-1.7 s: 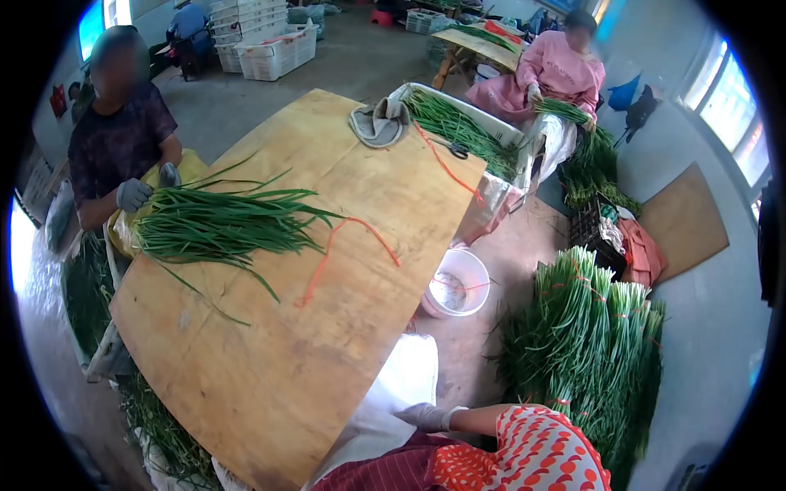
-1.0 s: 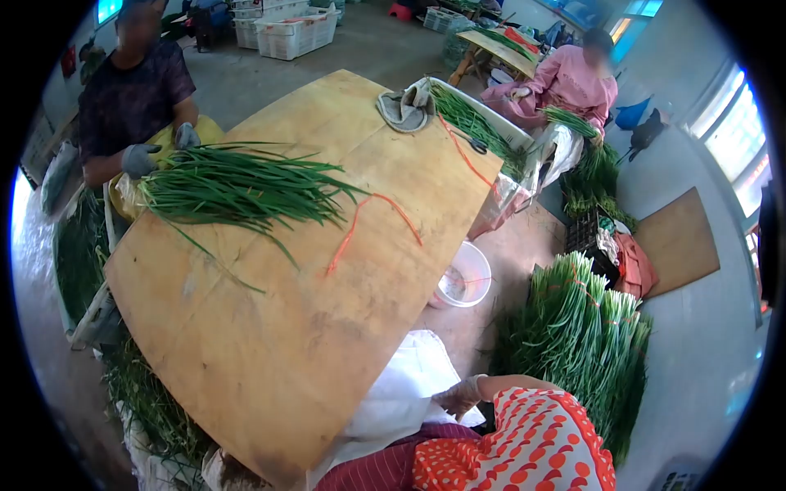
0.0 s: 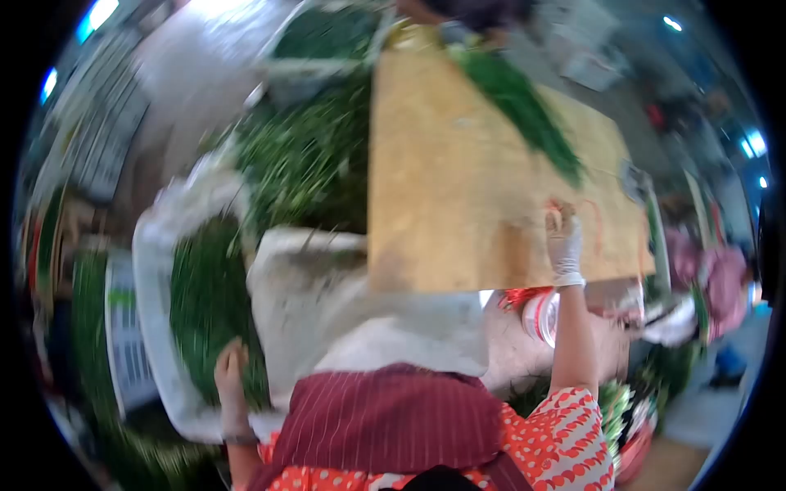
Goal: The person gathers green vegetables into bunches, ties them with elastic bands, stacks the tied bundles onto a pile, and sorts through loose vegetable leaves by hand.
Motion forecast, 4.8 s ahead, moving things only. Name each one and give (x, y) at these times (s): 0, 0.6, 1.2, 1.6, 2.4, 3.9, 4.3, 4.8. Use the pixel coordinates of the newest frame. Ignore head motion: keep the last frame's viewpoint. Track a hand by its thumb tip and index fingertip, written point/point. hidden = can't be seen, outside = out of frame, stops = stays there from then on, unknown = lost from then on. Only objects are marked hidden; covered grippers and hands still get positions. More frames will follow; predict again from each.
bunch of green chives: hidden hidden hidden hidden (217, 347) (240, 357) (247, 353) (234, 357)
stained white woven sack: (350, 313) (328, 314) (346, 300) (344, 311) (301, 344) stops
left hand: (234, 351)/(238, 342) (267, 358)/(254, 336) (301, 253)/(302, 242) (291, 237)/(294, 227) (247, 375)/(236, 362) (265, 395)/(259, 386) (289, 389)/(267, 395) (254, 406)/(253, 403)
right hand: (545, 212)/(546, 198) (286, 274)/(272, 269) (319, 229)/(321, 222) (336, 249)/(334, 250) (261, 229)/(258, 221) (247, 260)/(244, 252) stops

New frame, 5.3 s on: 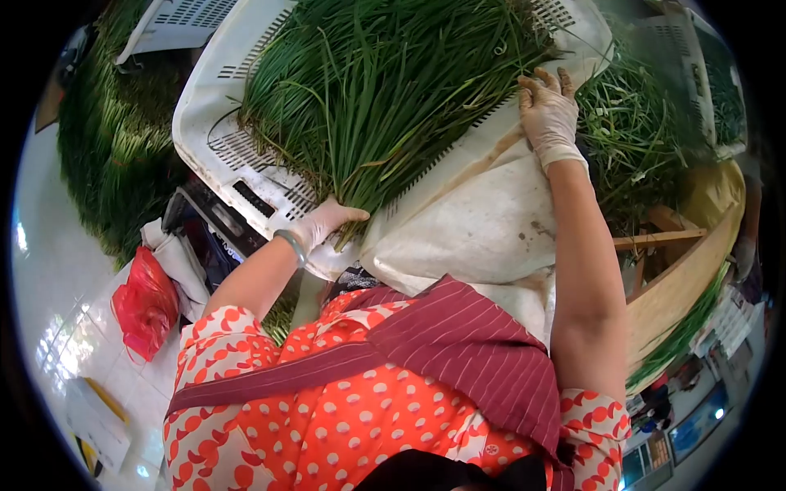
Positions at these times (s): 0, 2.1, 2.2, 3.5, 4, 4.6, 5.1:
bunch of green chives: (375, 135) (325, 124) (334, 120) (380, 117) (252, 174) (713, 269) (665, 278)
left hand: (365, 219)/(364, 203) (298, 174)/(316, 182) (328, 199)/(336, 203) (379, 144)/(388, 146) (260, 228)/(284, 204) (682, 338)/(694, 292) (653, 280)/(645, 272)
right hand: (525, 90)/(524, 79) (348, 144)/(322, 168) (334, 154)/(336, 156) (357, 162)/(374, 163) (258, 278)/(302, 195) (656, 365)/(699, 297) (644, 309)/(648, 294)

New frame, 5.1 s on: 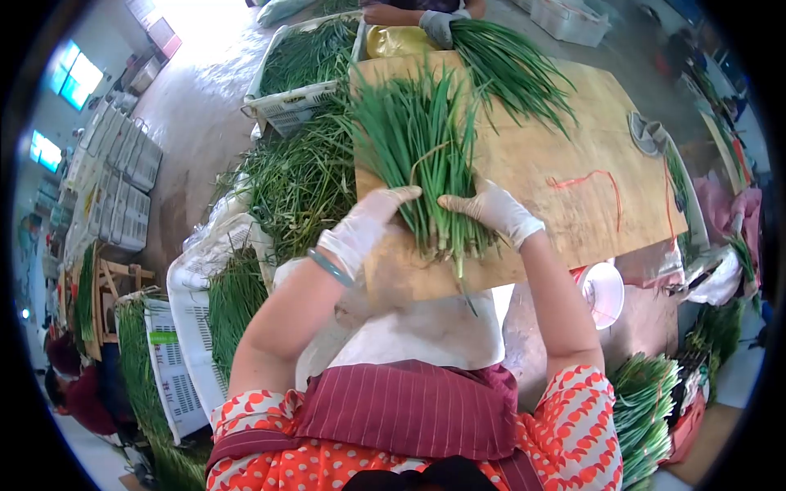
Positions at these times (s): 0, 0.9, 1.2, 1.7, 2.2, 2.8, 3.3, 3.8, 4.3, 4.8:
bunch of green chives: (426, 153) (389, 74) (421, 70) (394, 110) (291, 110) (213, 133) (226, 152) (206, 166) (188, 175) (185, 189)
left hand: (415, 183)/(420, 188) (390, 77)/(388, 63) (427, 85)/(417, 53) (415, 26)/(407, 17) (227, 26)/(234, 23) (137, 101)/(142, 95) (168, 134)/(177, 128) (131, 191)/(133, 179) (122, 197)/(122, 183) (108, 221)/(108, 204)
right hand: (443, 200)/(464, 170) (371, 117)/(392, 76) (414, 126)/(417, 62) (361, 118)/(383, 52) (401, 197)/(404, 176) (315, 165)/(316, 138) (294, 96)/(287, 101) (307, 170)/(296, 167) (242, 176)/(239, 160) (277, 141)/(282, 128)

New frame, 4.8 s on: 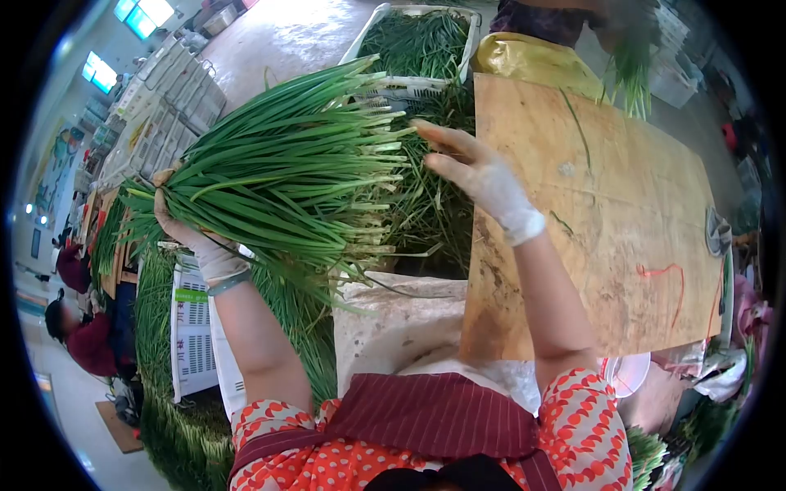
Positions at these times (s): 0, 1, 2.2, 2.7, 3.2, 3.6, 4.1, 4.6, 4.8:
bunch of green chives: (276, 178) (271, 245) (262, 252) (252, 263) (249, 262) (251, 263) (253, 263) (252, 270) (249, 273)
left hand: (161, 195)/(165, 175) (153, 260)/(148, 246) (154, 272)/(151, 260) (146, 292)/(141, 279) (146, 295)/(140, 282) (154, 286)/(150, 275) (152, 287)/(146, 275) (144, 296)/(138, 283) (144, 296)/(136, 280)
right hand: (424, 165)/(424, 145) (368, 194)/(350, 184) (343, 183)/(338, 170) (443, 133)/(429, 141) (343, 160)/(340, 165) (437, 124)/(426, 127) (363, 154)/(357, 161) (361, 179)/(359, 140) (359, 179)/(369, 155)

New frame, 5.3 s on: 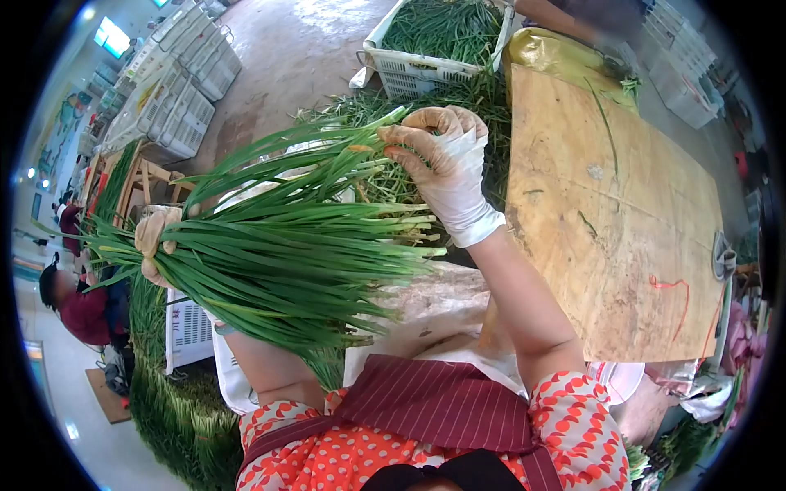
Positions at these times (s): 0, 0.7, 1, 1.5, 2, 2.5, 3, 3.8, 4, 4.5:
bunch of green chives: (270, 245) (270, 242) (265, 249) (257, 259) (247, 264) (246, 274) (254, 267) (246, 263) (250, 259) (249, 244)
left hand: (149, 267)/(143, 252) (154, 277)/(142, 260) (153, 280)/(141, 261) (146, 292)/(140, 281) (143, 293)/(131, 287) (142, 321)/(134, 314) (123, 281)/(121, 292) (120, 271)/(123, 270) (126, 254)/(126, 251) (138, 246)/(140, 239)
right hand: (395, 152)/(387, 125) (449, 116)/(454, 116) (438, 121)/(428, 113) (466, 109)/(466, 99) (369, 245)/(360, 233) (431, 204)/(424, 208) (345, 214)/(331, 211) (451, 113)/(429, 124) (533, 104)/(508, 96) (346, 227)/(336, 175)

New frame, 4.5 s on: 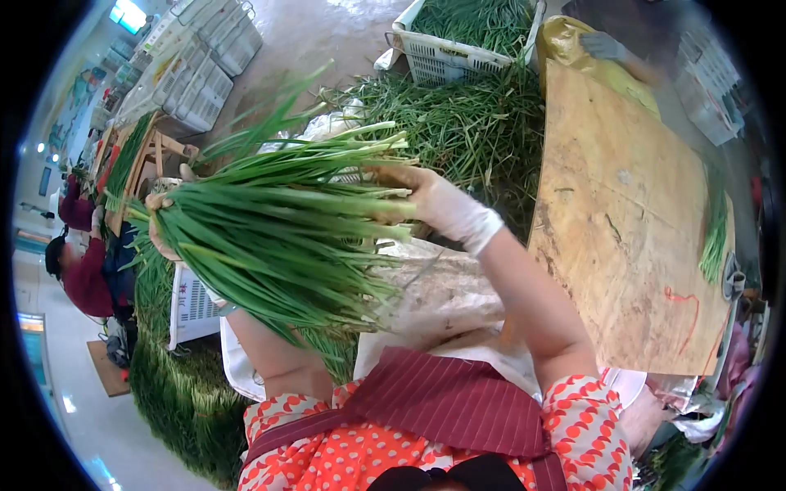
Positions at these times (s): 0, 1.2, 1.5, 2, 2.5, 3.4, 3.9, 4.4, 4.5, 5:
bunch of green chives: (270, 221) (277, 202) (273, 202) (270, 205) (251, 216) (260, 238) (258, 224) (272, 210) (272, 205) (277, 202)
left hand: (148, 219)/(150, 211) (152, 195)/(156, 170) (152, 190)/(158, 163) (149, 202)/(150, 180) (134, 234)/(131, 212) (134, 259)/(124, 236) (142, 239)/(136, 216) (153, 220)/(149, 197) (152, 219)/(150, 191) (158, 211)/(155, 185)
right hand: (382, 209)/(373, 153) (391, 197)/(387, 160) (391, 161)/(386, 149) (451, 154)/(444, 130) (479, 121)/(476, 103) (422, 179)/(410, 144) (481, 121)/(464, 119) (402, 158)/(397, 153) (446, 138)/(438, 140) (369, 163)/(370, 157)

